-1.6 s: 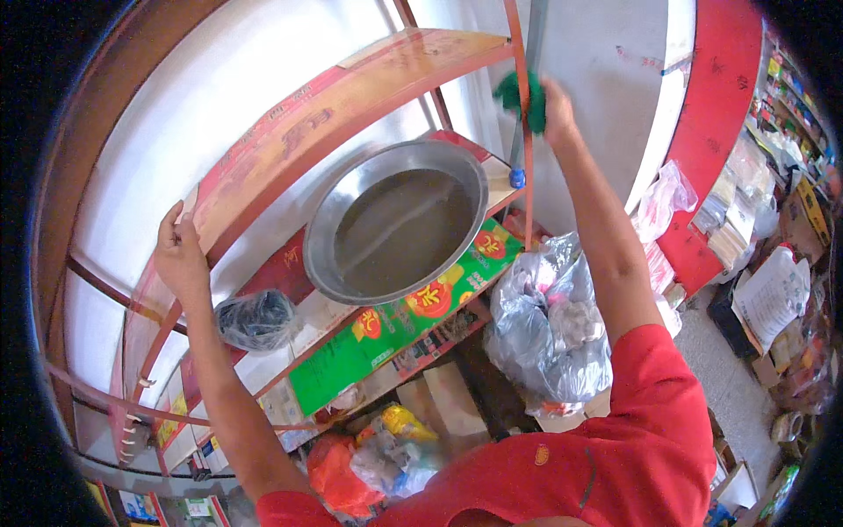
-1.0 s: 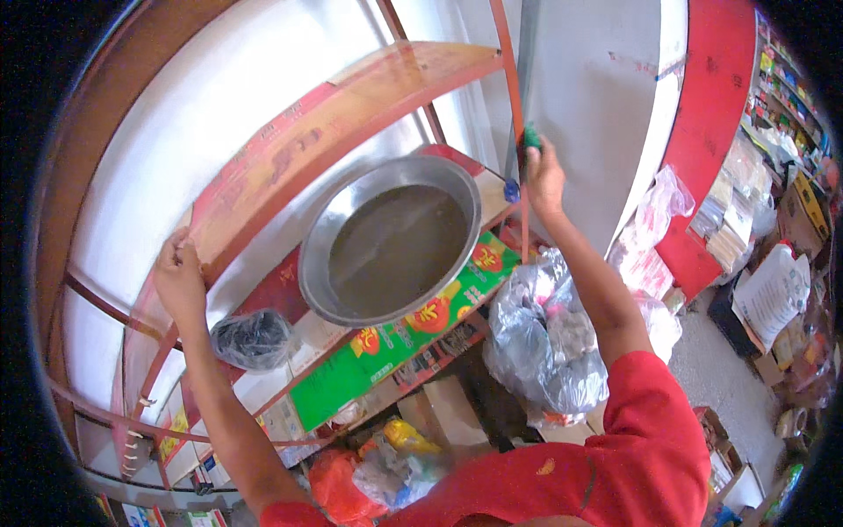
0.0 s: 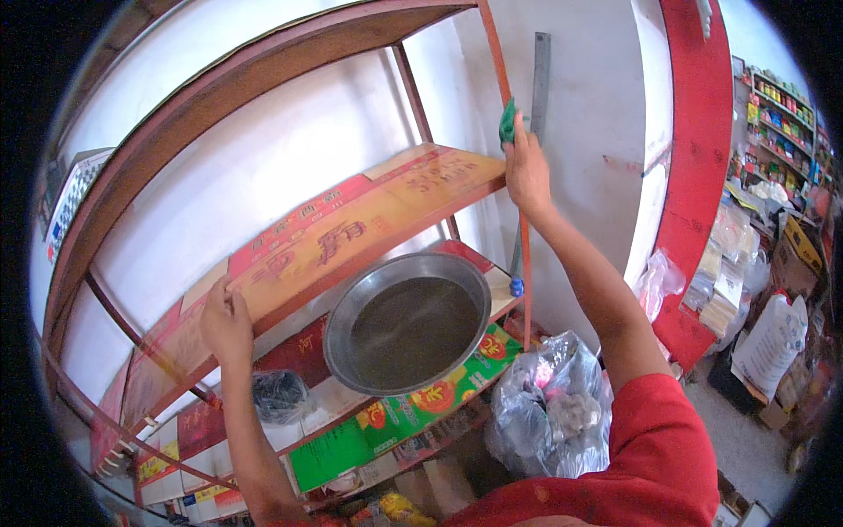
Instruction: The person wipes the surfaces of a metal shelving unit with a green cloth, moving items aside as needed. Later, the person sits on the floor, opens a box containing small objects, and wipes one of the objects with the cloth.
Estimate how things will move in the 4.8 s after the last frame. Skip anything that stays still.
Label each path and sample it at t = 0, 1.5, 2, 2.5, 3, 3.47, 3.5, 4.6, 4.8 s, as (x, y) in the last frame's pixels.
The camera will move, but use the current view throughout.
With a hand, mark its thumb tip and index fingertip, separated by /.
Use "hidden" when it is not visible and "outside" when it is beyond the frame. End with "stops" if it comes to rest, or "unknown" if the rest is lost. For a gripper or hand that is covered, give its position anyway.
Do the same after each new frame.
green cloth: (507, 123) (524, 304) (521, 294) (510, 361) (577, 107) outside outside (194, 68) (141, 119)
right hand: (506, 148)/(518, 117) (519, 315)/(528, 299) (515, 313)/(526, 298) (523, 354)/(531, 345) (584, 109)/(588, 99) outside outside (204, 108)/(193, 80) (151, 153)/(136, 129)

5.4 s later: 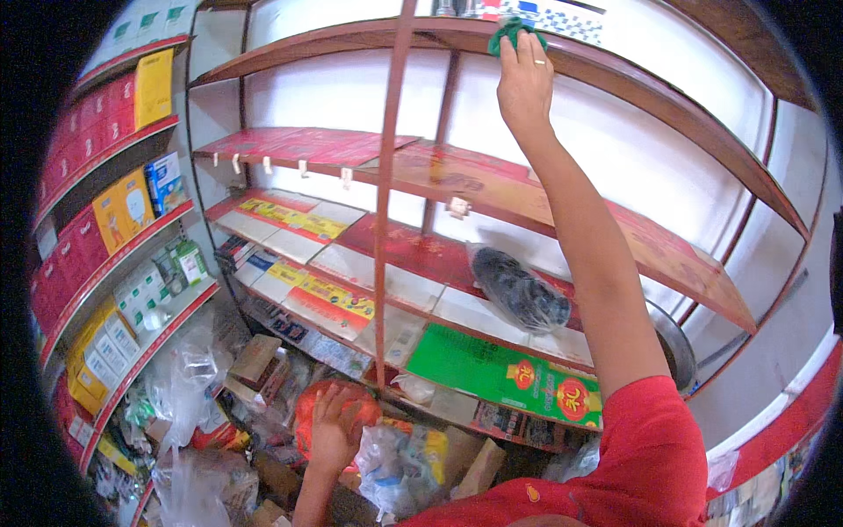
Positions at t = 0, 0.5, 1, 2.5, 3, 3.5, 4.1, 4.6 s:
green cloth: (512, 33) (403, 57) (387, 84) (365, 147) (364, 175) (366, 233) (369, 283) (363, 301)
left hand: (362, 424)/(360, 404) (339, 446)/(336, 431) (369, 115)/(363, 101) (394, 157)/(388, 142) (366, 191)/(364, 174) (386, 207)/(383, 204) (385, 301)/(382, 296) (386, 315)/(381, 311)
right hand: (515, 60)/(510, 38) (422, 20)/(417, 8) (393, 30)/(395, 25) (391, 147)/(390, 143) (383, 174)/(385, 171) (384, 203)/(386, 198) (386, 301)/(383, 293) (385, 310)/(383, 303)

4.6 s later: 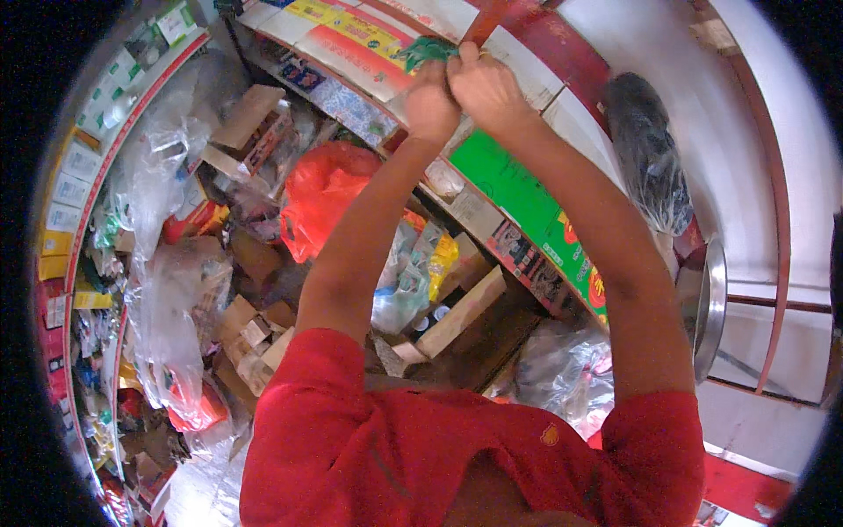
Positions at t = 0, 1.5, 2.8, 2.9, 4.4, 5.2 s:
green cloth: (428, 53) (389, 147) (403, 185) (410, 189) (580, 162) (646, 328)
left hand: (456, 83)/(450, 75) (409, 158)/(403, 154) (432, 203)/(432, 198) (434, 207)/(433, 203) (587, 182)/(579, 168) (642, 330)/(642, 324)
right hand: (462, 77)/(462, 65) (406, 159)/(407, 154) (418, 200)/(419, 200) (422, 202)/(422, 202) (617, 248)/(604, 241) (644, 343)/(635, 335)

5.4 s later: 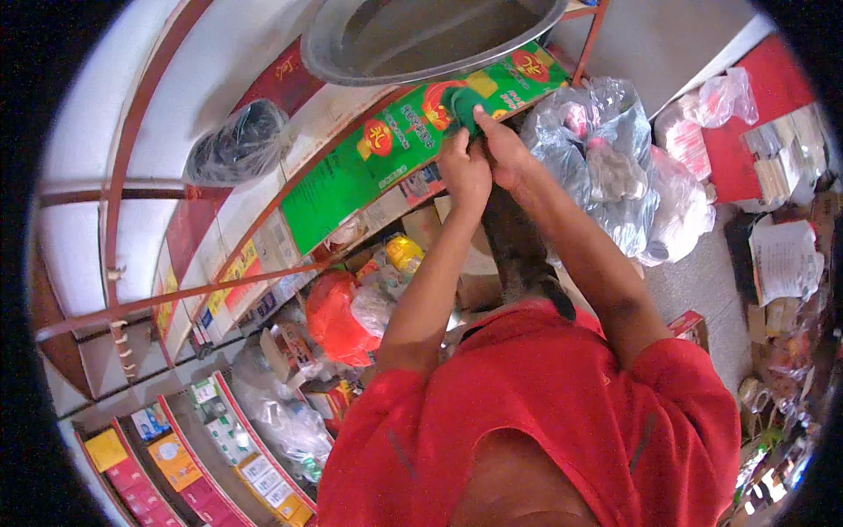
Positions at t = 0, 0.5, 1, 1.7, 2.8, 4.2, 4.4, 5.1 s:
green cloth: (465, 108) (374, 116) (540, 38) (572, 48) (473, 147) (488, 132) (446, 155) (321, 248)
left hand: (474, 139)/(470, 130) (376, 145)/(366, 135) (390, 148)/(382, 138) (417, 211)/(416, 205) (477, 147)/(476, 147) (456, 156)/(463, 160) (414, 185)/(422, 186) (334, 285)/(344, 271)
right hand: (479, 108)/(461, 112) (387, 101)/(384, 104) (545, 28)/(538, 25) (562, 45)/(568, 44) (478, 132)/(478, 135) (493, 134)/(493, 133) (446, 160)/(448, 157) (319, 247)/(320, 238)

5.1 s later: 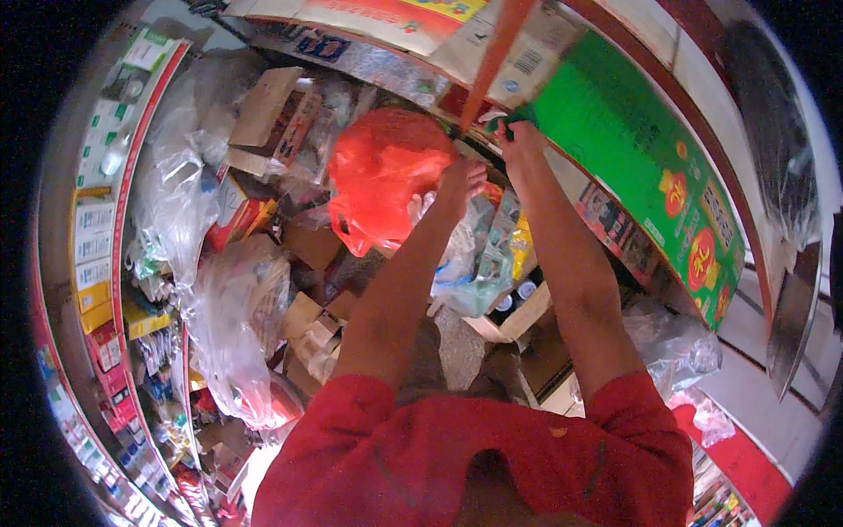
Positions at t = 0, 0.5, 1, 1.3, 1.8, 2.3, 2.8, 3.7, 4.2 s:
green cloth: (508, 124) (476, 156) (530, 244) (561, 268) (291, 106) hidden hidden hidden hidden
left hand: (460, 161)/(476, 162) (448, 191)/(465, 181) (456, 242)/(522, 194) (544, 285)/(548, 242) (201, 91)/(285, 23) unknown
right hand: (512, 123)/(521, 119) (494, 182)/(483, 140) (565, 281)/(558, 204) (584, 270)/(590, 216) (510, 48)/(505, 19) unknown

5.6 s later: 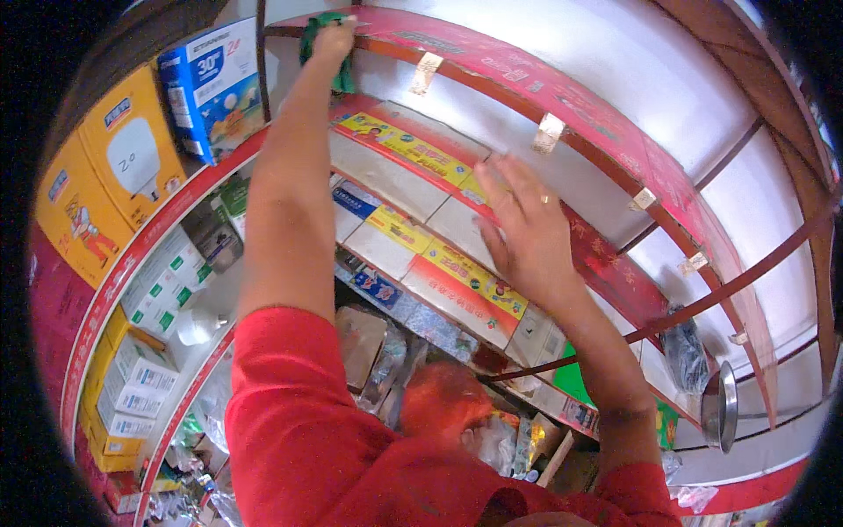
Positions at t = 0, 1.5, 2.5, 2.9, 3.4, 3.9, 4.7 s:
green cloth: (324, 43) (370, 209) (302, 152) (384, 201) (542, 314) (566, 367) (451, 354)
left hand: (351, 16)/(339, 27) (394, 210)/(395, 216) (317, 155)/(316, 149) (392, 207)/(390, 194) (555, 336)/(545, 310) (556, 371)/(566, 346) (450, 354)/(449, 339)
right hand: (482, 222)/(482, 171) (456, 366)/(455, 345) (464, 396)/(461, 374) (466, 418)/(463, 394) (514, 446)/(518, 426) (563, 429)/(568, 416) (557, 327)/(571, 304)

